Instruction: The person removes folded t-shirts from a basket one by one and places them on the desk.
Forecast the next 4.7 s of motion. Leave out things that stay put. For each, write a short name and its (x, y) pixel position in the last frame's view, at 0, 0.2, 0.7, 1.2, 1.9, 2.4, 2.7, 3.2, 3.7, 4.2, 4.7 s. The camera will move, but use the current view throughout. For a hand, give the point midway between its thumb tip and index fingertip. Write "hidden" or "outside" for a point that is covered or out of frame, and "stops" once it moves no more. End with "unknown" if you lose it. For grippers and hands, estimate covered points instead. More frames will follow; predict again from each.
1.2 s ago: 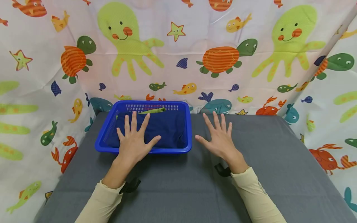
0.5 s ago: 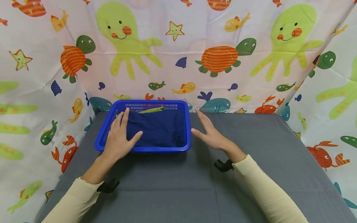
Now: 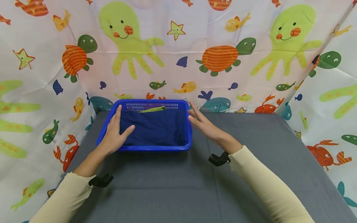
left hand: (130, 115) (128, 114) (127, 114) (123, 110) (126, 110) (122, 109) (121, 110) (124, 109) (129, 110) (126, 108) (124, 107)
right hand: (190, 108) (185, 107) (174, 115) (176, 113) (174, 113) (173, 113) (174, 114) (174, 112) (167, 114) unknown

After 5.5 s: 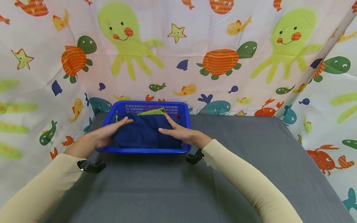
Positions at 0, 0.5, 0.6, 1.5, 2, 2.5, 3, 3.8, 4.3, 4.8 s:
navy blue folded t-shirt: (145, 131) (145, 133) (145, 133) (145, 130) (148, 122) (154, 117) (164, 112) (190, 109) (202, 111) (216, 114)
left hand: (132, 119) (135, 127) (134, 129) (127, 123) (128, 115) (132, 109) (142, 103) (166, 102) (178, 104) (192, 107)
right hand: (164, 121) (160, 126) (160, 128) (168, 122) (173, 113) (180, 104) (191, 98) (214, 96) (224, 98) (237, 99)

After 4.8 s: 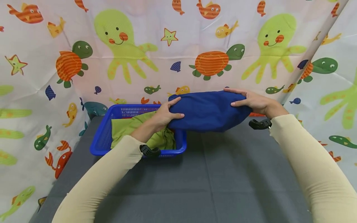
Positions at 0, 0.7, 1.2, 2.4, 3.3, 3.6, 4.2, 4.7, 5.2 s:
navy blue folded t-shirt: (208, 111) (219, 113) (223, 114) (223, 125) (224, 130) (224, 131) (223, 133) (221, 130) (221, 130)
left hand: (185, 106) (196, 110) (202, 110) (205, 115) (208, 115) (207, 116) (202, 116) (199, 117) (187, 118)
right hand: (227, 97) (236, 99) (240, 100) (236, 116) (239, 119) (241, 120) (243, 116) (241, 116) (227, 114)

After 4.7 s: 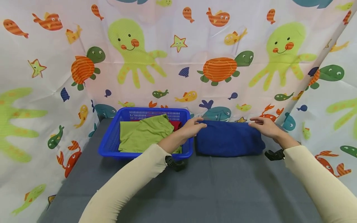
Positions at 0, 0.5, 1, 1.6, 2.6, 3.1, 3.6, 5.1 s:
left hand: (206, 122) (195, 123) (181, 126) (158, 129) (135, 126) (131, 129) (131, 130) (138, 122)
right hand: (249, 122) (234, 120) (223, 123) (200, 124) (173, 124) (170, 123) stops

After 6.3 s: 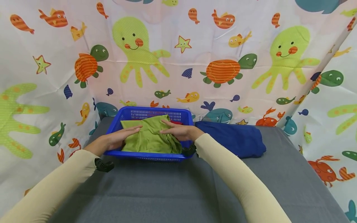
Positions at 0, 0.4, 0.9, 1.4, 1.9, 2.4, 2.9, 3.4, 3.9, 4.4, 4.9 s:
lime green folded t-shirt: (151, 135) (150, 135) (149, 135) (150, 134) (153, 131) (154, 130) (160, 127) (167, 127) (179, 130) (191, 130) (200, 132)
left hand: (143, 127) (143, 128) (140, 130) (140, 127) (140, 125) (141, 123) (145, 118) (152, 118) (162, 121) (173, 121) (181, 124)
right hand: (163, 125) (163, 126) (164, 129) (166, 125) (169, 121) (173, 120) (179, 115) (186, 115) (198, 117) (209, 118) (217, 120)

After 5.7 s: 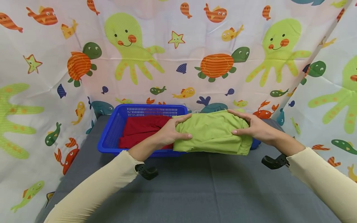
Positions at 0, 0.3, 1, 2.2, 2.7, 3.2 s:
lime green folded t-shirt: (213, 133) (219, 135) (241, 142) (284, 165) (286, 174) (284, 178)
left hand: (193, 124) (200, 125) (222, 134) (260, 158) (262, 170) (263, 175)
right hand: (230, 120) (237, 123) (255, 131) (292, 150) (293, 159) (294, 165)

